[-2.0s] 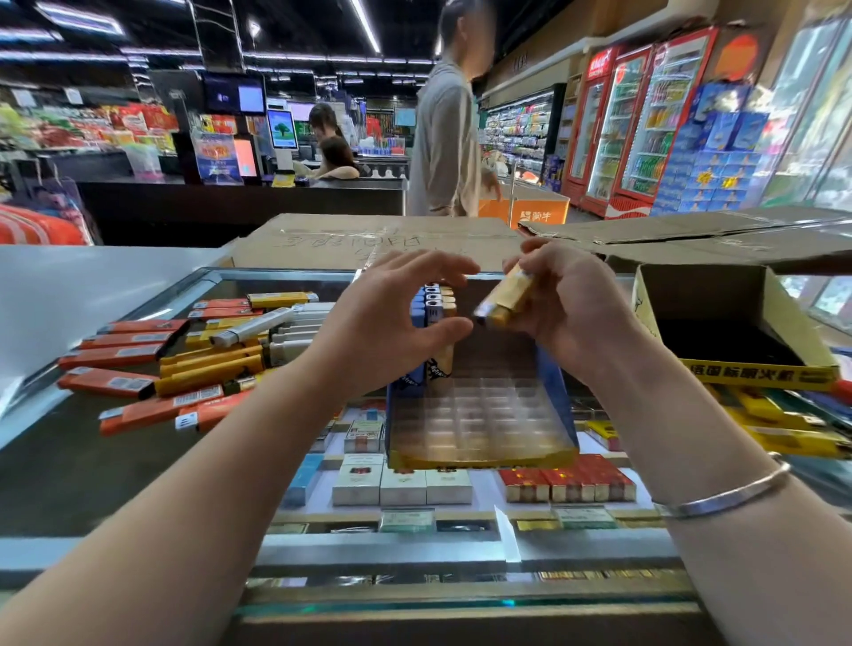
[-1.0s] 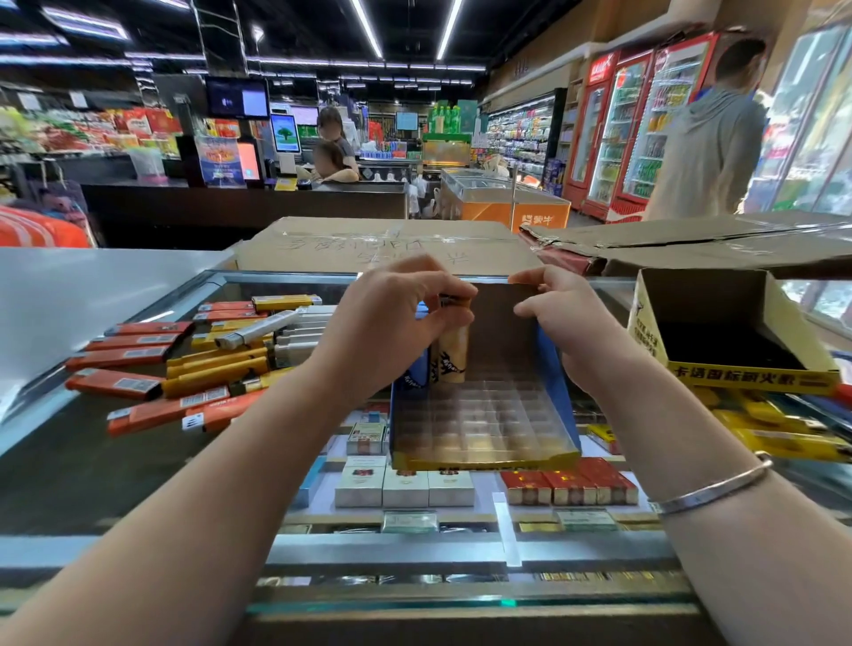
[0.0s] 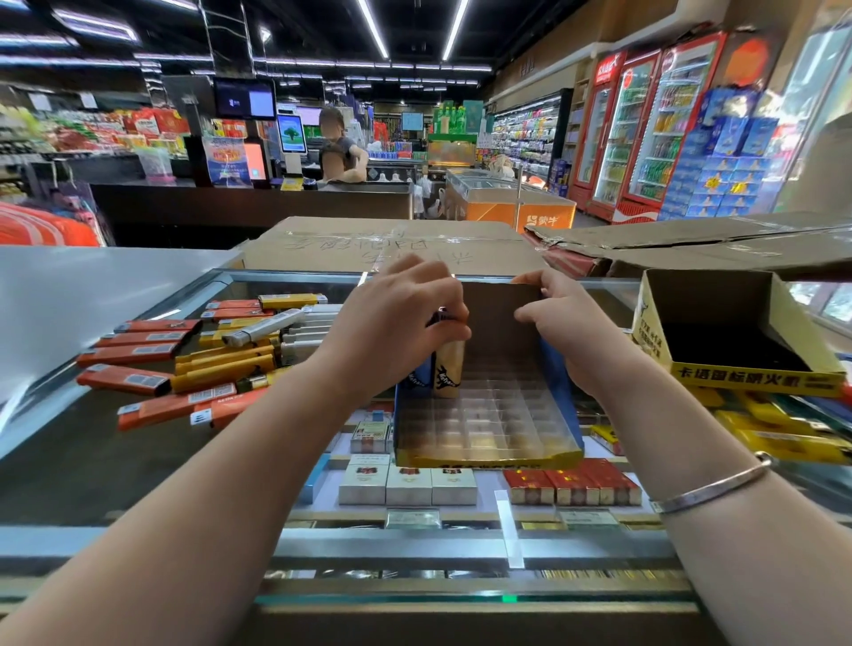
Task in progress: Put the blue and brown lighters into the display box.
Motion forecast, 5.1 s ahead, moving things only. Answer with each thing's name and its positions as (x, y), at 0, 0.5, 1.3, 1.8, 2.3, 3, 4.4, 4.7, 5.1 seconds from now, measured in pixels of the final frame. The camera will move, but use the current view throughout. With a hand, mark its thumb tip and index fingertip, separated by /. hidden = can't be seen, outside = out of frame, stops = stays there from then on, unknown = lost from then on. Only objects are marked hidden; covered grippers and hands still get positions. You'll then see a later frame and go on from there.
brown lighter: hidden (574, 328) (574, 328) (573, 327) (572, 325) (484, 310) (437, 346) (433, 351) (432, 355)
blue lighter: hidden (563, 314) (563, 314) (558, 321) (554, 328) (524, 313) (532, 340) stops
brown lighter: hidden (603, 350) hidden hidden hidden (540, 270) (527, 290) stops
left hand: (471, 330)/(458, 317) (466, 347)/(460, 310) (453, 341)/(446, 305) (455, 343)/(447, 308) (456, 343)/(448, 308) (488, 332)/(492, 300) (451, 315)/(459, 299) (451, 320)/(463, 307) (443, 317)/(455, 306)
right hand: (514, 312)/(506, 282) (606, 291)/(580, 275) (571, 302)/(558, 287) (530, 338)/(535, 320) (546, 348)/(545, 327) (475, 273)/(482, 283) (474, 291)/(487, 301) stops

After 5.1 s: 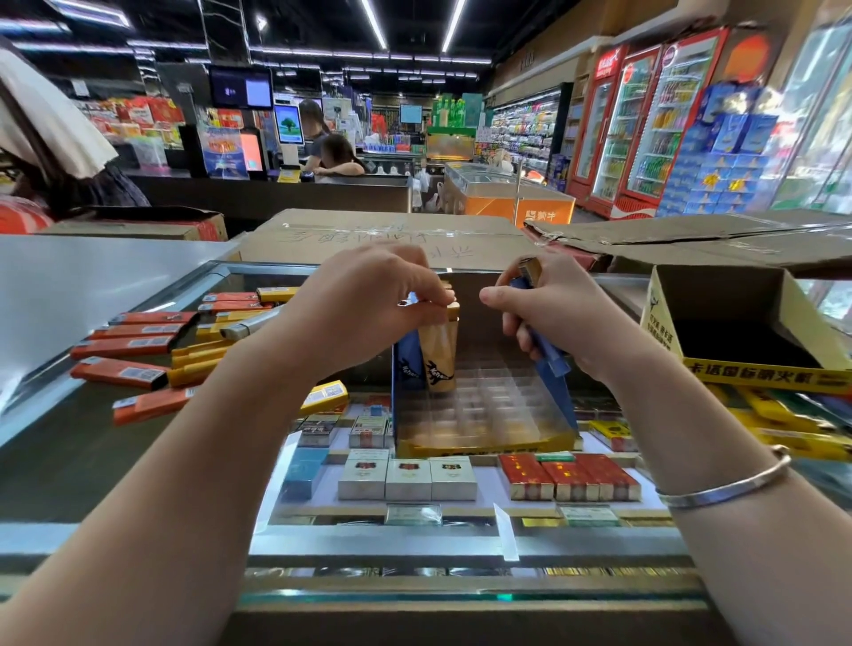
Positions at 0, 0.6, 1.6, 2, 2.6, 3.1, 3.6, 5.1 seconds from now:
brown lighter: (439, 349) (451, 351) (461, 355) (461, 355) (461, 355) (461, 355) (461, 355) hidden
blue lighter: (543, 334) (545, 318) (482, 261) (429, 290) (429, 345) (428, 355) (430, 366) (430, 366)
brown lighter: (534, 282) (564, 270) (535, 315) (555, 300) (547, 306) (544, 306) (515, 293) (465, 357)
left hand: (447, 311)/(459, 299) (464, 328)/(482, 305) (450, 248)/(468, 221) (413, 247)/(442, 235) (441, 316)/(469, 304) (449, 326)/(441, 326) (494, 312)/(485, 296) (486, 317)/(493, 299)
right hand: (478, 286)/(490, 295) (498, 236)/(503, 283) (506, 230)/(491, 268) (518, 232)/(514, 267) (507, 238)/(505, 273) (504, 240)/(502, 277) (514, 218)/(510, 262) (499, 281)/(511, 263)

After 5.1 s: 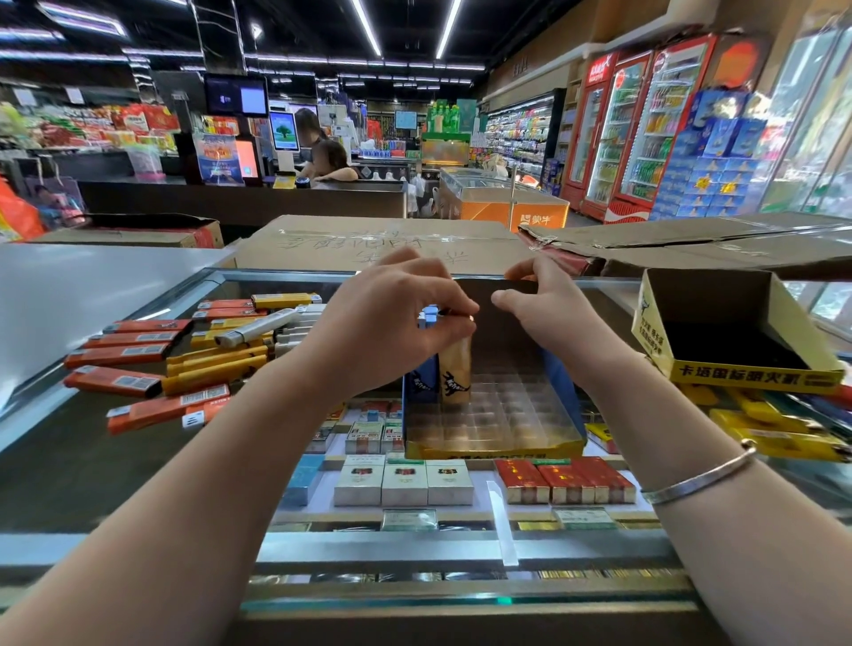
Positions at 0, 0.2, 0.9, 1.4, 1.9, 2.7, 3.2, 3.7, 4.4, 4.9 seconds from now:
brown lighter: hidden hidden (621, 370) (600, 371) (588, 361) (556, 294) (549, 310) (610, 266) (529, 298) (526, 306)
brown lighter: hidden hidden (640, 386) (618, 394) hidden hidden hidden (628, 258) (541, 316) (538, 324)
blue lighter: hidden hidden (553, 312) (553, 312) (553, 312) (553, 312) (532, 303) (574, 246) (475, 255) (418, 288)
left hand: (478, 322)/(484, 305) (475, 325)/(479, 310) (478, 363)/(491, 324) (482, 357)/(486, 321) (463, 350)/(463, 318) (448, 343)/(448, 313) (448, 342)/(452, 313) (478, 354)/(489, 296) (464, 260)/(467, 229) (403, 245)/(410, 231)
right hand: (492, 286)/(503, 269) (492, 287)/(502, 267) (586, 305)/(578, 311) (631, 403)/(610, 394) (619, 367)/(581, 345) (568, 306)/(559, 291) (557, 322)/(554, 317) (563, 246)/(570, 231) (484, 273)/(482, 276) (480, 287)/(483, 284)

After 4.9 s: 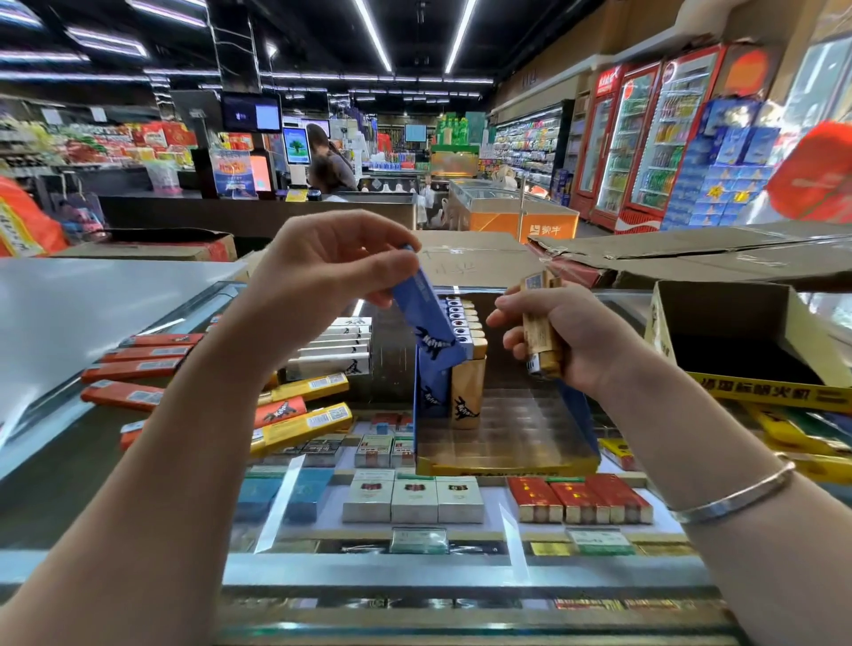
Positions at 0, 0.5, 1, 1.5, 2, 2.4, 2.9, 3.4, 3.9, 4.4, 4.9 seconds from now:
brown lighter: (538, 322) (531, 329) (522, 317) (522, 344) (486, 324) (474, 384) (469, 395) (472, 401) (472, 401) (472, 401) hidden
brown lighter: (550, 341) (543, 349) (546, 340) (538, 368) (548, 339) (548, 341) (547, 342) (524, 314) (486, 277) (467, 356) (472, 396)
blue lighter: (430, 317) (435, 385) stops
left hand: (414, 264)/(421, 250) (455, 366)/(456, 351) (480, 328)/(458, 334) (523, 359)/(528, 324) (473, 278)/(492, 255) (500, 348)/(504, 329) (481, 361)/(478, 347) (515, 356)/(513, 318) (469, 269)/(474, 234) (488, 321)/(500, 298) (502, 367)/(510, 346)
right hand: (491, 303)/(494, 300) (484, 311)/(485, 308) (483, 273)/(488, 298) (496, 254)/(479, 276) (513, 271)/(505, 294) (510, 271)/(503, 292) (509, 274)/(502, 296) (524, 282)/(531, 282) (506, 274)/(515, 276) (532, 275)/(527, 266) (519, 308)/(510, 284)

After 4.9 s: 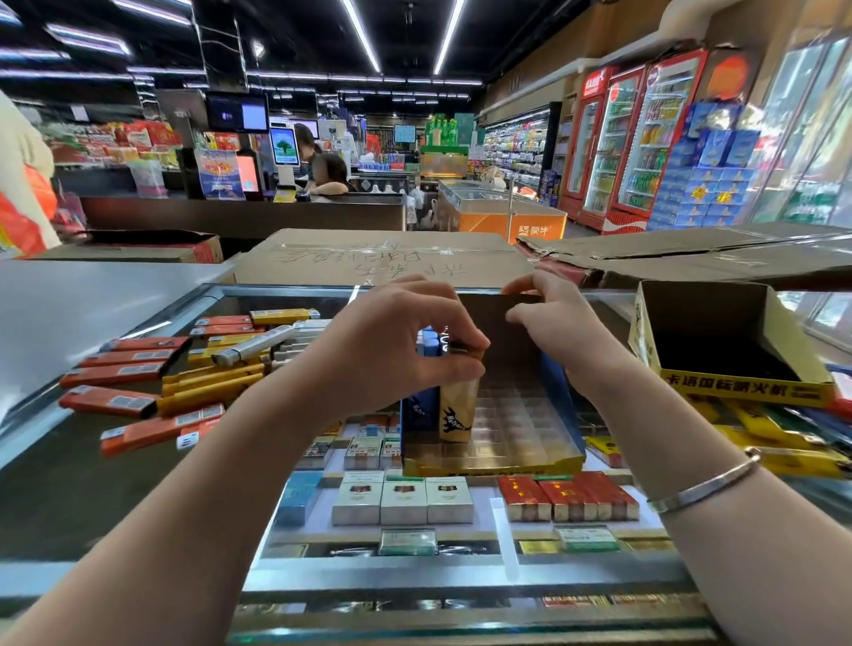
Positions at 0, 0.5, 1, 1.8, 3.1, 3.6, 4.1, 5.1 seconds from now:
brown lighter: (458, 396) (454, 402) (446, 404) (390, 394) (448, 386) (484, 396) stops
blue lighter: hidden hidden hidden (499, 340) (551, 284) (505, 290) (466, 280) (449, 387)
blue lighter: hidden hidden hidden (512, 307) (563, 295) (549, 290) (535, 299) (537, 307)
blue and yellow display box: (490, 402) (490, 402) (477, 405) (418, 386) (474, 384) (511, 394) stops
left hand: (488, 367)/(496, 346) (477, 390)/(473, 365) (463, 414)/(482, 343) (414, 386)/(421, 327) (470, 387)/(479, 314) (516, 363)/(502, 276) (448, 276)/(456, 233) (458, 370)/(468, 348)
right hand: (506, 308)/(497, 284) (506, 309)/(498, 284) (519, 327)/(492, 298) (509, 348)/(475, 345) (543, 279)/(543, 275) (498, 255)/(508, 255) (482, 268)/(492, 280) (492, 271)/(495, 290)

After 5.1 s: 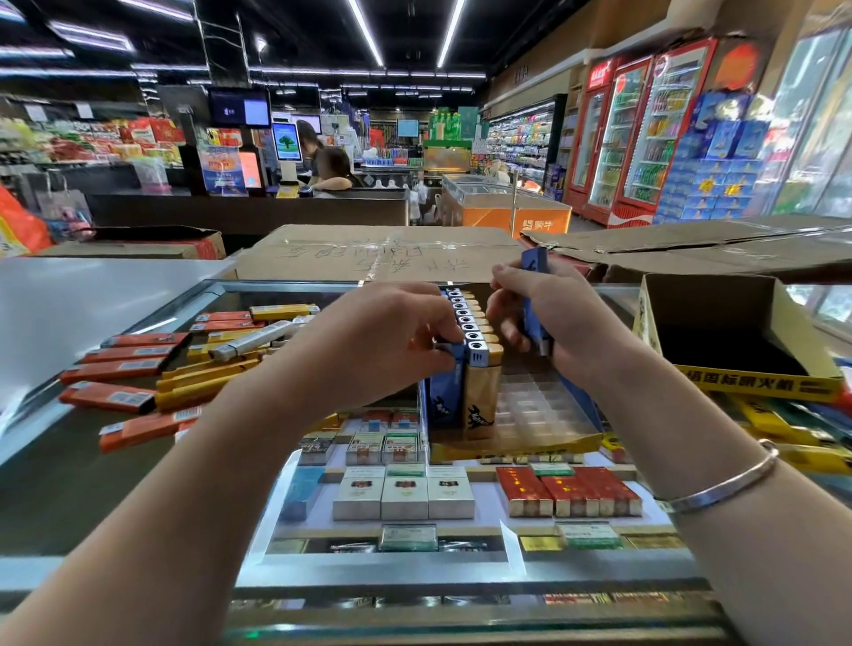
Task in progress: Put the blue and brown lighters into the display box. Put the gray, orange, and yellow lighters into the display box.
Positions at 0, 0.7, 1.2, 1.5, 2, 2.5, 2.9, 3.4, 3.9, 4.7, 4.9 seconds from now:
blue lighter: (537, 301) (504, 280) (475, 274) (441, 315) (444, 379) (446, 381) (428, 392) (387, 385) stops
blue and yellow display box: (510, 390) (510, 390) (510, 390) (510, 390) (510, 390) (508, 389) (493, 388) (457, 380) stops
yellow lighter: (289, 389) (289, 389) (289, 389) (289, 389) (289, 389) (289, 389) (289, 389) (289, 389) (294, 393) (225, 347) (283, 304)
left hand: (456, 365)/(466, 343) (477, 306)/(469, 287) (441, 270)/(445, 240) (424, 260)/(444, 240) (461, 342)/(482, 323) (466, 354)/(477, 336) (447, 365)/(445, 350) (335, 352)/(333, 321) (318, 442)/(319, 403) (253, 363)/(252, 344) (304, 314)/(291, 292)
right hand: (491, 265)/(493, 284) (493, 236)/(510, 248) (483, 260)/(497, 258) (532, 242)/(531, 242) (513, 295)/(518, 272) (514, 295)/(515, 273) (510, 304)/(509, 276) (507, 330)/(488, 276) stops

